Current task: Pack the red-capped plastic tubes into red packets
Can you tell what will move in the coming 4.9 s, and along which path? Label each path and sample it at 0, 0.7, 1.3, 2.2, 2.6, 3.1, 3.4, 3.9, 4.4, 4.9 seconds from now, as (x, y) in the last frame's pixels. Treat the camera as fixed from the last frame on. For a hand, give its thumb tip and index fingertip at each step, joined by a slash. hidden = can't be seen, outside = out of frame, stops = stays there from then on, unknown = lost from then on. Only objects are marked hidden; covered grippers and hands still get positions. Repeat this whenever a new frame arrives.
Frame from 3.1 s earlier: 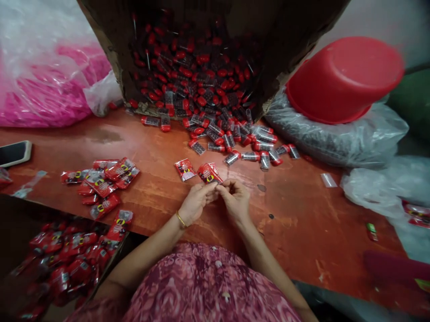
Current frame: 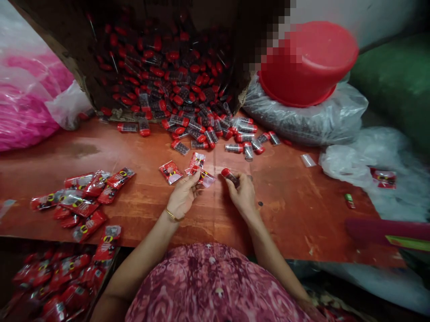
red printed packet: (202, 177) (205, 183) (199, 173) (187, 172) (164, 174) (136, 176) stops
red printed packet: hidden hidden hidden hidden (197, 177) (195, 178) (197, 174) (199, 168) (207, 183) (210, 188)
red-capped plastic tube: (230, 176) (221, 192) (207, 182) hidden hidden hidden hidden hidden hidden hidden
red-capped plastic tube: (234, 148) (234, 148) (234, 148) (234, 148) (226, 157) (234, 166) stops
left hand: (202, 172)/(201, 176) (209, 178)/(207, 179) (206, 175)/(203, 176) (192, 179)/(194, 181) (84, 180)/(100, 172) (199, 182)/(200, 175) (200, 186)/(203, 183) (203, 166)/(204, 167) (210, 181)/(216, 179) (211, 185)/(207, 178)
right hand: (229, 179)/(231, 178) (221, 194)/(221, 192) (214, 188)/(214, 188) (190, 180)/(197, 168) (223, 159)/(223, 152) (205, 168)/(208, 160) (200, 161)/(201, 158) (206, 173)/(205, 172) (213, 175)/(210, 173) (215, 182)/(215, 188)

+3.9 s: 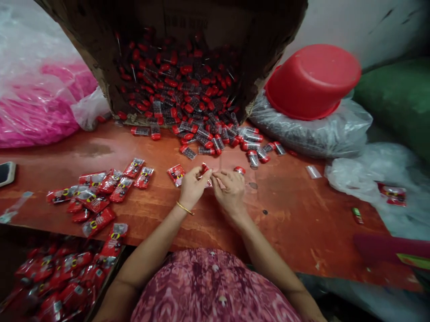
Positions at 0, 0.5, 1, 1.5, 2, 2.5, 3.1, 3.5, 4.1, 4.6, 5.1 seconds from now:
red printed packet: (205, 173) (212, 188) (215, 193) (212, 184) (207, 180) (206, 180) (212, 189) (214, 183) (206, 178) stops
red-capped plastic tube: (239, 172) (239, 172) (239, 172) (239, 172) (236, 172) (236, 191) (230, 200) (226, 195) (216, 191) (213, 192) hidden
left hand: (211, 170)/(211, 171) (217, 185)/(223, 183) (218, 189)/(214, 182) (221, 181)/(218, 183) (210, 174)/(209, 178) (207, 174)/(207, 180) (215, 183)/(212, 188) (224, 190)/(218, 185) (215, 181)/(212, 181) (217, 184)/(217, 190) (214, 181)/(216, 190)
right hand: (213, 176)/(211, 176) (220, 179)/(217, 177) (221, 185)/(221, 192) (224, 180)/(220, 186) (234, 179)/(240, 174) (238, 196)/(234, 197) (227, 204)/(226, 206) (226, 198)/(223, 200) (216, 196)/(213, 191) (216, 198)/(219, 197) (209, 189)/(221, 192)

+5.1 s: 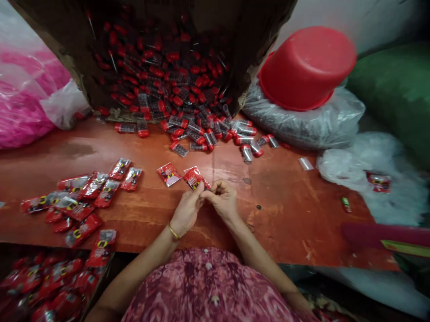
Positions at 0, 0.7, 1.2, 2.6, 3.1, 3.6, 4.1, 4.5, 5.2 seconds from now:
red printed packet: (196, 180) (129, 161) (140, 155) stops
red printed packet: hidden (195, 176) (196, 174) (203, 171) (204, 186) (207, 186) (204, 184) (209, 189) (207, 187)
red-capped plastic tube: hidden hidden hidden (236, 184) (236, 184) (236, 184) (238, 186) (225, 210) (219, 203)
red-capped plastic tube: hidden (229, 152) (221, 174) stops
red-capped plastic tube: hidden (251, 151) (238, 163) stops
left hand: (204, 181)/(208, 190) (86, 186)/(116, 167) (198, 183)/(199, 178) (198, 177)/(199, 177) (209, 186)/(207, 187) (213, 188)/(210, 191) (204, 181)/(201, 184) (209, 187)/(207, 191) (215, 194)/(210, 188)
right hand: (201, 190)/(213, 191) (225, 156)/(229, 146) (220, 187)/(221, 173) (212, 176)/(208, 183) (215, 186)/(211, 192) (219, 187)/(213, 193) (241, 191)/(235, 185) (230, 204)/(226, 216) (223, 199)/(216, 205)

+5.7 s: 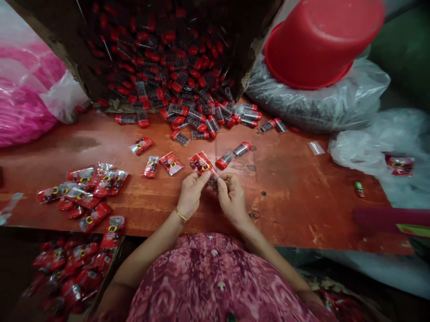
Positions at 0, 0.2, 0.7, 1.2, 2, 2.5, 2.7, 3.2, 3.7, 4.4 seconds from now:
red printed packet: (204, 166) (200, 163) (196, 163) (194, 169) (120, 165) stops
red printed packet: hidden hidden hidden hidden (199, 164) (201, 162) (205, 163) (201, 177) (198, 172) (191, 173)
red-capped plastic tube: (224, 160) (224, 160) (224, 160) (224, 160) (222, 167) (228, 164) (228, 164) (228, 164) (226, 175) (218, 187)
left hand: (213, 172)/(211, 174) (209, 166)/(210, 170) (210, 167)/(213, 172) (203, 173)/(206, 180) (203, 173)/(205, 167) (202, 171)/(205, 162) (206, 171)/(202, 163) (202, 172)/(201, 175) (198, 168)/(196, 172) (195, 168)/(195, 170)
right hand: (219, 178)/(219, 180) (216, 175)/(216, 174) (212, 172)/(214, 173) (201, 178)/(209, 177) (218, 173)/(218, 167) (205, 169)/(203, 169) (210, 167)/(208, 174) (215, 174)/(209, 178) (229, 176)/(229, 177) (225, 183)/(226, 185)

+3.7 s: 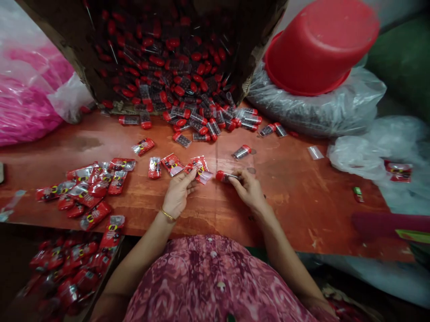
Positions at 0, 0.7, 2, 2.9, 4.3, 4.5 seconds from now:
red printed packet: (199, 174) (192, 173) (199, 172) (122, 172) hidden hidden
red-capped plastic tube: (226, 177) (219, 188) (212, 181) hidden hidden hidden
bunch of filled red packets: (85, 191) (85, 191) (85, 191) (85, 191) (29, 215) hidden
left hand: (199, 169)/(197, 173) (197, 169)/(196, 171) (214, 177)/(214, 181) (119, 167)/(132, 164) (53, 224)/(57, 231) (109, 168)/(101, 159)
right hand: (229, 177)/(230, 179) (226, 184)/(226, 187) (218, 179)/(218, 180) (229, 162)/(235, 154) (235, 162)/(238, 151) (235, 162)/(238, 151)

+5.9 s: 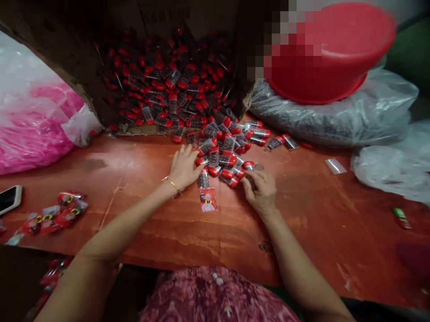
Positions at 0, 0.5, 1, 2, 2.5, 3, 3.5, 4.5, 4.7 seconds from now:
red printed packet: (208, 199) (201, 200) (202, 203) (205, 186) (196, 199) (186, 200) (186, 200) (195, 194) (197, 192)
red-capped plastic tube: hidden (202, 178) (202, 178) (202, 178) (202, 178) (202, 178) (217, 187) (213, 211) (211, 204)
left hand: (203, 166)/(199, 153) (184, 190)/(184, 176) (201, 205)/(200, 195) unknown
right hand: (243, 178)/(242, 172) (202, 202)/(200, 199) (207, 212)/(204, 205) (206, 194)/(206, 204) (197, 203)/(201, 214) (192, 193)/(194, 197) (212, 193)/(214, 184) (210, 218)/(209, 208) (208, 210)/(208, 200)

